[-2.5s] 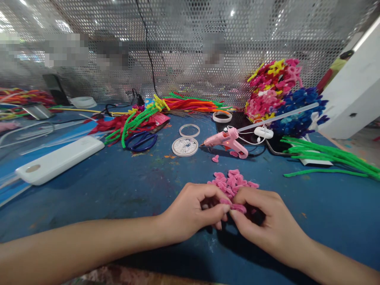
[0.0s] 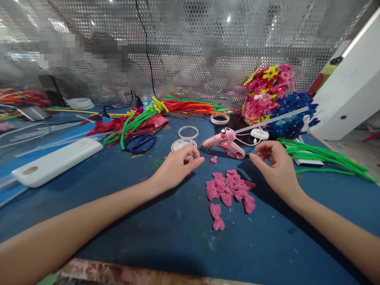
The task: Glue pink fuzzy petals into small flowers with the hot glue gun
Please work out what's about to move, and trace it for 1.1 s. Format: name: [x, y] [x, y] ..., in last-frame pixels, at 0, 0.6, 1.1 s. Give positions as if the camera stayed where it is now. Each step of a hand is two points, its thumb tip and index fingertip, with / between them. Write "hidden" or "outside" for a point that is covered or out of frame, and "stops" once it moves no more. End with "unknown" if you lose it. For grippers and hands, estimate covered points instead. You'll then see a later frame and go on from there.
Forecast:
pink hot glue gun: [226, 140] [228, 140] [284, 131]
left hand: [204, 160]/[197, 164] [194, 148]/[190, 156] [213, 200]/[215, 190]
right hand: [251, 155]/[256, 150] [223, 148]/[226, 144] [265, 140]/[266, 153]

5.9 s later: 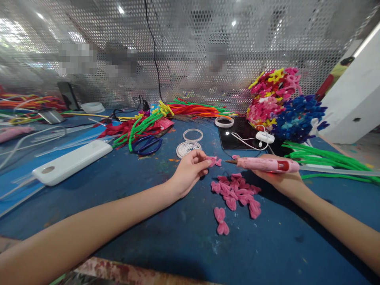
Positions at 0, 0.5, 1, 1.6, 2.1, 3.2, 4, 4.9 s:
pink hot glue gun: [270, 165] [277, 156] [263, 150] [249, 151] stops
small pink fuzzy flower: [221, 221] [221, 221] [221, 221] [221, 221] [221, 221] [221, 221] [230, 214] [237, 224]
pink fuzzy petal: [212, 160] [203, 156] [208, 157] [213, 161] [213, 161] [250, 171] [254, 208] [244, 224]
left hand: [216, 162]/[206, 160] [207, 157]/[198, 153] [212, 158]/[201, 154] [215, 163]/[202, 153] [215, 162]/[202, 153] [217, 205]/[220, 204] [221, 227]/[227, 234] [221, 242]/[234, 242]
right hand: [254, 167]/[246, 164] [259, 159]/[255, 156] [251, 156]/[248, 153] [245, 157]/[246, 155] [251, 157]/[263, 157] [253, 171]/[253, 178] [261, 211]/[254, 214] [269, 250]/[248, 247]

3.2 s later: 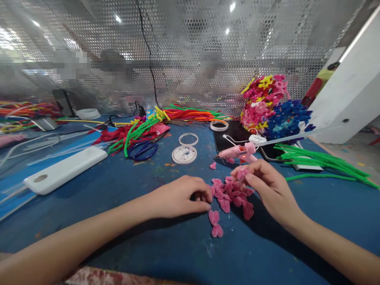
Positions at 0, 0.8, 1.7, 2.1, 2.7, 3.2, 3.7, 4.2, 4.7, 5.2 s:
small pink fuzzy flower: [216, 224] [224, 217] [230, 226] [229, 225] [231, 226] [234, 211] [229, 195] [232, 201] [230, 212] [230, 215]
pink fuzzy petal: [242, 174] [245, 210] [236, 227] [235, 227] [238, 230] hidden hidden hidden hidden hidden
left hand: [212, 209]/[214, 207] [215, 230]/[221, 237] [215, 245]/[227, 244] [213, 243]/[224, 246] [214, 242]/[219, 246] [220, 213]/[220, 217] [226, 204]/[218, 202] [227, 209]/[221, 207] [220, 211]/[221, 210] [221, 211]/[221, 211]
right hand: [245, 174]/[245, 180] [252, 213]/[245, 216] [259, 250]/[240, 249] [262, 249]/[239, 245] [246, 232]/[239, 238] [246, 223]/[239, 200] [234, 202]/[236, 203] [238, 196]/[235, 192] [238, 217]/[228, 202] [239, 221]/[229, 212]

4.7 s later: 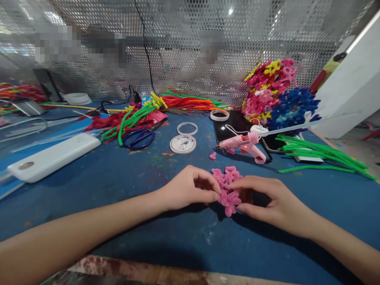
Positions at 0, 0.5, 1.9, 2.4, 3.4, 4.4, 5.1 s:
small pink fuzzy flower: [229, 202] [229, 204] [230, 210] [230, 201] [229, 198] stops
left hand: [219, 200]/[220, 199] [221, 201]/[220, 200] [224, 203]/[223, 202] [223, 197]/[221, 193] [223, 193]/[211, 182] stops
right hand: [238, 206]/[227, 192] [238, 211]/[228, 202] [240, 211]/[237, 213] [234, 201]/[231, 200] [233, 196]/[244, 194] [231, 194]/[232, 190] [233, 195]/[232, 203]

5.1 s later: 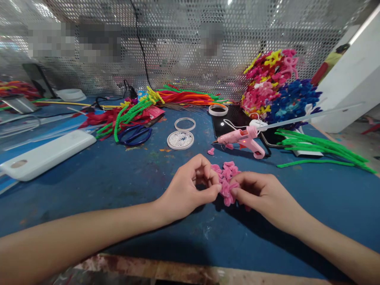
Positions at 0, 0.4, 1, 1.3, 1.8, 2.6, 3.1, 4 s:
left hand: [222, 189]/[207, 178] [221, 185]/[206, 178] [235, 199]/[230, 214] [228, 199]/[225, 213] [220, 195]/[223, 213] [222, 197]/[224, 217] [223, 199]/[226, 220] [230, 199]/[222, 189]
right hand: [231, 191]/[230, 198] [230, 187]/[226, 177] [251, 199]/[243, 206] [251, 199]/[242, 208] [234, 193]/[235, 195] [232, 194]/[234, 208] [233, 194]/[234, 207] [237, 184]/[229, 176]

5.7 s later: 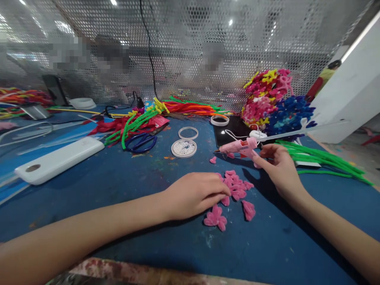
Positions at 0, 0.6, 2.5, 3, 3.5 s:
pink hot glue gun: hidden [242, 145] [241, 145] [262, 153] hidden
pink fuzzy petal: [249, 210] [258, 208] [192, 159] [195, 163] [203, 160]
left hand: [223, 197]/[229, 198] [252, 207]/[254, 210] [197, 158]/[191, 159] [198, 162]/[194, 156] [206, 160]/[199, 156]

